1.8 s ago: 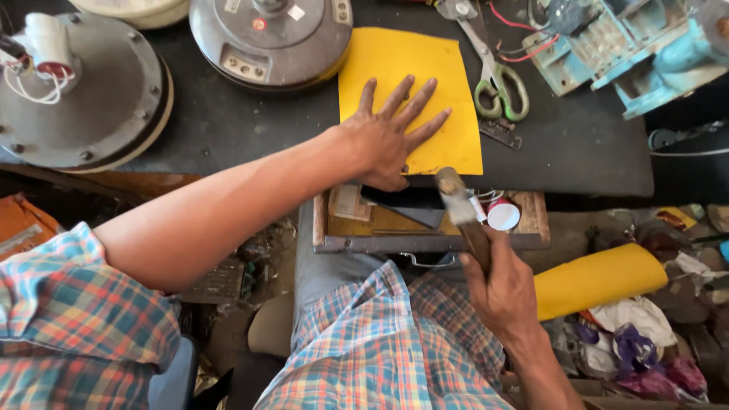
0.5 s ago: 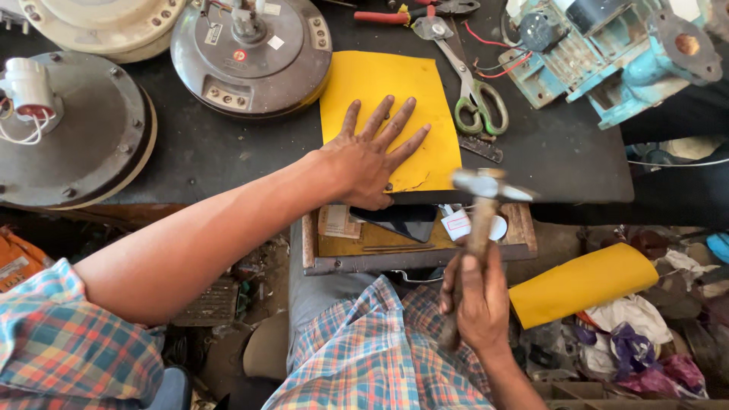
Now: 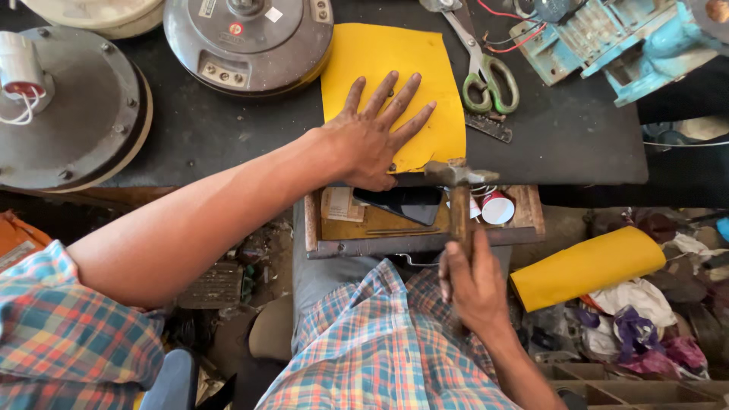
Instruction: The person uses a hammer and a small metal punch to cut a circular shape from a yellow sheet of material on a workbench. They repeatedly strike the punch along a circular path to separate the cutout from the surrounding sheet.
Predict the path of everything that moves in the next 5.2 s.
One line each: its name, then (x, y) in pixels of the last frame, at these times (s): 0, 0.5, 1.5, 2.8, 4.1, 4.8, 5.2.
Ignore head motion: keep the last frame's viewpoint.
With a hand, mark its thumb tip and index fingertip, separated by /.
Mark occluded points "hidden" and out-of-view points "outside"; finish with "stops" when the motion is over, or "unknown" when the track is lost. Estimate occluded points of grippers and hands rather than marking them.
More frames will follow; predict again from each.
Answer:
wooden-handled hammer: (460, 228) (472, 227) (467, 221) (513, 188) (507, 196) (493, 183) (498, 179)
left hand: (394, 184)/(433, 104) (391, 185)/(432, 105) (390, 187)/(429, 105) (389, 184)/(426, 102) (388, 184)/(424, 102) (387, 185)/(420, 101) (386, 185)/(418, 101)
right hand: (447, 247)/(443, 247) (467, 237)/(458, 238) (470, 223)/(451, 223) (526, 186)/(493, 185) (510, 190)/(476, 195) (491, 176)/(471, 184) (499, 174)/(470, 179)

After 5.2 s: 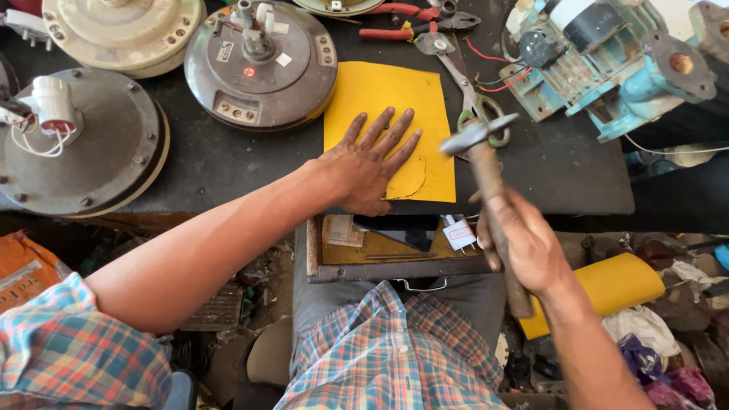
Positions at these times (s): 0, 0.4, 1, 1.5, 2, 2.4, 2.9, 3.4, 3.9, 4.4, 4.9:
wooden-handled hammer: (494, 205) (509, 207) (478, 233) (477, 231) (479, 239) (479, 250) (432, 255) (447, 261) (442, 248) (471, 241) (471, 230)
left hand: (388, 209)/(419, 132) (387, 210)/(418, 131) (372, 221)/(426, 141) (370, 220)/(422, 140) (370, 222)/(423, 142) (369, 226)/(423, 143) (363, 222)/(425, 142) (364, 222)/(426, 145) (372, 206)/(428, 146) (375, 204)/(432, 142) (365, 221)/(426, 143)
right hand: (494, 201)/(468, 204) (513, 204)/(489, 205) (468, 244)/(464, 232) (470, 230)/(452, 228) (484, 231)/(458, 237) (472, 257)/(464, 251) (429, 279)/(442, 255) (433, 283)/(453, 253) (438, 271)/(452, 248) (459, 261)/(473, 235) (469, 236)/(457, 239)

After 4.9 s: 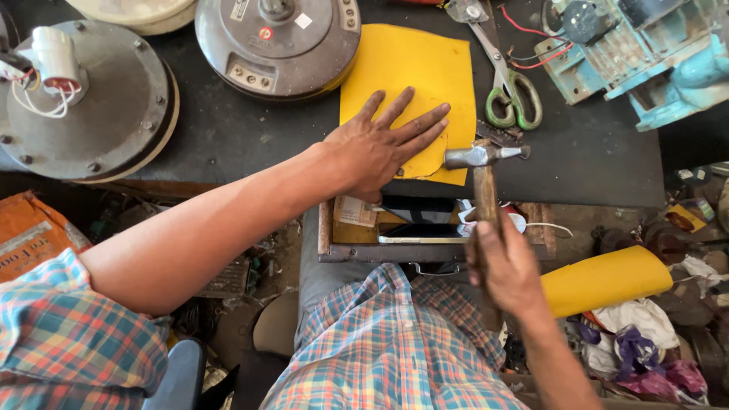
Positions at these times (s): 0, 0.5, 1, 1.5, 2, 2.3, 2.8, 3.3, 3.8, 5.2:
wooden-handled hammer: (486, 216) (504, 218) (501, 212) (558, 192) (595, 152) (602, 169) (602, 169) (602, 169) (586, 162) (478, 225)
flat yellow sheet with circular cut: (408, 102) (412, 100) (411, 102) (418, 103) (418, 107) (417, 106) (415, 105) (431, 125) stops
left hand: (376, 201)/(447, 122) (374, 199)/(448, 122) (373, 204)/(446, 121) (418, 197)/(444, 103) (428, 209)/(445, 108) (423, 207)/(444, 105) (423, 208)/(443, 106) (429, 206)/(438, 118) (429, 192)/(440, 99) (423, 205)/(445, 108)
right hand: (485, 224)/(472, 226) (513, 216)/(488, 218) (508, 213)/(487, 221) (553, 200)/(554, 208) (591, 170)/(623, 133) (484, 152)/(497, 107) (449, 141)/(482, 86) (456, 178)/(499, 129) (583, 188)/(606, 148) (474, 250)/(501, 203)

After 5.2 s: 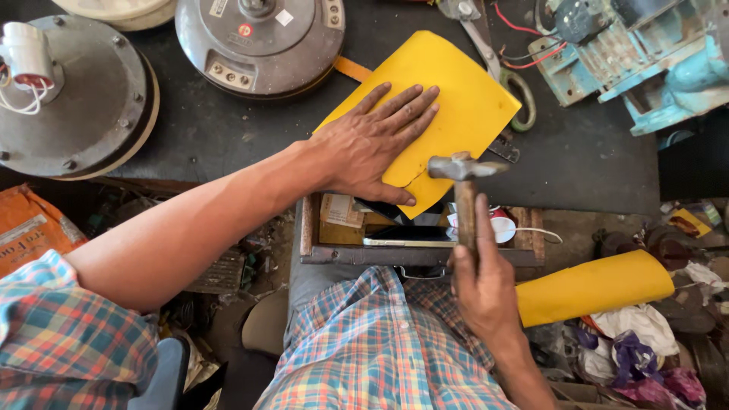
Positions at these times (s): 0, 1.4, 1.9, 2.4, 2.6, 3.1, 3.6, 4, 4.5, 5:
wooden-handled hammer: (466, 222) (467, 227) (493, 219) (504, 208) (490, 211) (490, 202) (495, 186) (519, 175) (514, 160) (509, 163)
left hand: (411, 202)/(432, 104) (404, 202)/(431, 106) (407, 203)/(433, 104) (404, 202)/(433, 104) (401, 202)/(429, 105) (401, 201)/(430, 102) (404, 204)/(433, 96) (423, 205)/(430, 131) (416, 182)/(425, 151) (416, 180)/(424, 150)
right hand: (461, 247)/(488, 200) (475, 249)/(501, 200) (485, 236)/(515, 190) (498, 221)/(519, 171) (490, 218)/(504, 168) (491, 211)/(502, 160) (507, 188)/(515, 136) (519, 176)/(521, 127) (511, 164)/(503, 116) (503, 162)/(497, 118)

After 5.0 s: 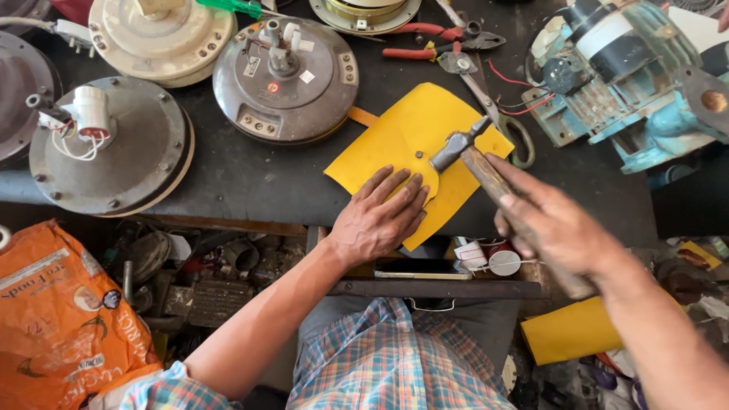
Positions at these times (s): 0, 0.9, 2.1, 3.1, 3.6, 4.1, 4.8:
wooden-handled hammer: (506, 199) (500, 174) (479, 149) (492, 164) (477, 152) (476, 141) (453, 146)
right hand: (501, 200)/(494, 159) (494, 170)/(479, 133) (475, 158)/(473, 112) (482, 177)/(478, 131) (467, 165)/(459, 117) (459, 150)/(445, 105) (442, 137)/(433, 90)

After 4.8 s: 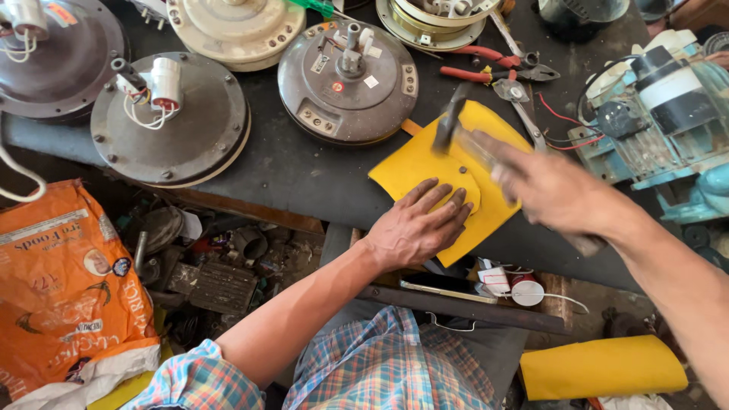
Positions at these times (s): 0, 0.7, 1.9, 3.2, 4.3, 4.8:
wooden-handled hammer: (505, 169) (498, 151) (467, 165) (444, 155) (426, 168) (425, 190)
right hand: (496, 158)/(492, 112) (490, 163)/(482, 118) (468, 171)/(459, 125) (446, 182)/(419, 128) (442, 205)/(407, 152) (451, 215)/(405, 172)

